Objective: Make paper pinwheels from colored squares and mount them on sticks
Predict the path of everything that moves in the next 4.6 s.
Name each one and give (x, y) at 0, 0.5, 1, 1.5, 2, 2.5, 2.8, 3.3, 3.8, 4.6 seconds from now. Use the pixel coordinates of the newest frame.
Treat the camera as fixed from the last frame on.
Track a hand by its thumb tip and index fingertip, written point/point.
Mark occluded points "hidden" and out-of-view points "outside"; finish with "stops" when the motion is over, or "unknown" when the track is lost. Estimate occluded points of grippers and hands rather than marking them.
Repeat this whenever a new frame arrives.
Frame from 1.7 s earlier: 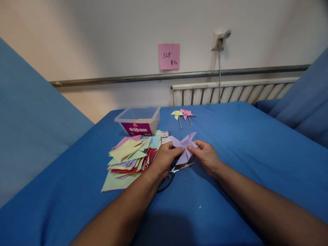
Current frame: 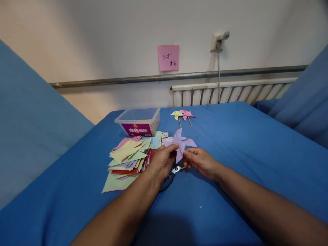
purple paper pinwheel: (180, 143) (181, 143) (182, 143) (184, 146) (185, 149) (184, 149) (166, 133) (162, 132) stops
left hand: (181, 145)/(175, 146) (182, 145)/(178, 150) (183, 145)/(181, 146) (185, 148)/(182, 146) (188, 152)/(185, 152) (187, 151)/(184, 148) (168, 134)/(164, 132) (164, 134)/(160, 132) stops
right hand: (184, 152)/(182, 159) (184, 153)/(179, 157) (182, 153)/(182, 160) (194, 139)/(189, 145) (186, 150)/(188, 152) (186, 149)/(188, 152) (189, 145)/(188, 148) (172, 151)/(169, 153) (171, 152)/(167, 152) (183, 153)/(183, 155)

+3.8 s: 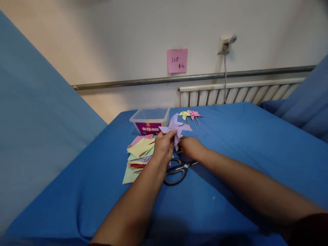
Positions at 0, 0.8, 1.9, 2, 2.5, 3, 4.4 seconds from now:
purple paper pinwheel: (176, 129) (176, 129) (180, 130) (181, 131) (183, 132) (183, 133) (189, 139)
left hand: (178, 130)/(174, 128) (179, 130)/(174, 128) (183, 132)/(178, 130) (183, 132)/(179, 130) (185, 133)/(181, 132) (186, 134)/(182, 133) (194, 140)/(190, 140)
right hand: (182, 147)/(178, 148) (193, 148)/(194, 150) (195, 149)/(194, 151) (195, 149)/(193, 151) (195, 149)/(193, 150) (200, 138)/(198, 139) (197, 141)/(195, 141)

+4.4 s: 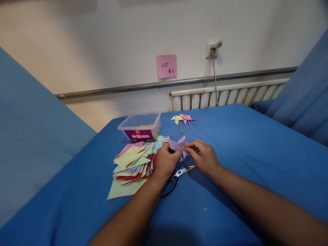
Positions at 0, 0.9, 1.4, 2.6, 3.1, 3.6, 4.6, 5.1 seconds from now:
purple paper pinwheel: (179, 147) (180, 146) (182, 148) (183, 148) (188, 141) (186, 144) (184, 145) (184, 145)
small metal pin: (184, 148) (184, 148) (183, 148) (183, 149) (188, 142) (187, 143) stops
left hand: (184, 148)/(181, 147) (183, 150)/(180, 152) (186, 149)/(183, 148) (186, 150)/(183, 148) (188, 150)/(183, 147) (191, 155)/(185, 148) (190, 154)/(186, 150) (183, 144)/(182, 139)
right hand: (187, 149)/(185, 149) (186, 149)/(185, 149) (184, 148)/(185, 141) (185, 149)/(187, 151) (190, 142)/(189, 143) (189, 144)/(187, 143) stops

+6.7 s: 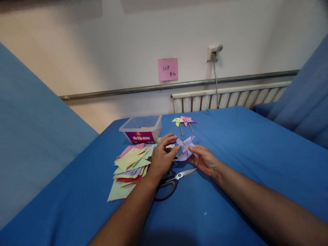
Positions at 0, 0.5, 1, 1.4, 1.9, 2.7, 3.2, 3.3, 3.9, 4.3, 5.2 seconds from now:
purple paper pinwheel: (185, 148) (184, 152) (186, 146) (187, 146) (179, 142) (183, 152) (183, 152) (183, 153) (183, 153) (183, 153) (186, 159)
left hand: (181, 147)/(178, 138) (183, 157)/(182, 157) (181, 150)/(179, 142) (190, 154)/(190, 149) (182, 149)/(180, 142) (185, 152)/(185, 156) (185, 155)/(185, 156) (185, 155)/(186, 155) (186, 155)/(185, 155) (185, 154)/(185, 155) (187, 159)/(187, 161)
right hand: (189, 148)/(186, 146) (187, 152)/(183, 150) (188, 147)/(187, 148) (190, 150)/(187, 147) (185, 155)/(179, 148) (185, 151)/(187, 153) (185, 153)/(184, 152) (184, 154)/(184, 152) (186, 152)/(182, 151) (187, 151)/(184, 152) (163, 119)/(161, 117)

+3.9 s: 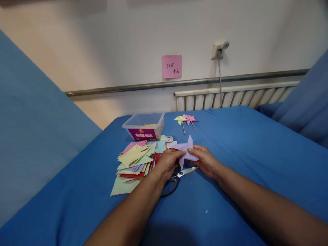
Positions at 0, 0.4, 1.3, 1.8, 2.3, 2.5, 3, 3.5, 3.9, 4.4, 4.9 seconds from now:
purple paper pinwheel: (186, 151) (185, 151) (188, 157) (183, 163) (185, 163) (187, 162) (187, 148) (192, 140) (186, 140) (190, 139) (191, 140)
thin wooden stick: hidden hidden hidden hidden hidden (139, 107) (203, 121) (212, 134) (198, 153) (199, 158) (199, 158)
left hand: (188, 153)/(187, 153) (188, 152)/(187, 153) (189, 157)/(189, 159) (192, 160)/(188, 164) (192, 162)/(189, 165) (190, 163)/(190, 164) (188, 150)/(186, 150) (194, 141)/(191, 143) (189, 142)/(185, 143) (194, 142)/(188, 142) (196, 143)/(188, 142)
right hand: (188, 150)/(184, 149) (189, 149)/(186, 150) (166, 117)/(164, 115) (141, 126)/(146, 127) (140, 127)/(144, 127) (143, 117)/(142, 119) (202, 124)/(197, 126) (213, 130)/(207, 130) (195, 147)/(193, 147) (194, 148)/(194, 152) (196, 146)/(195, 152)

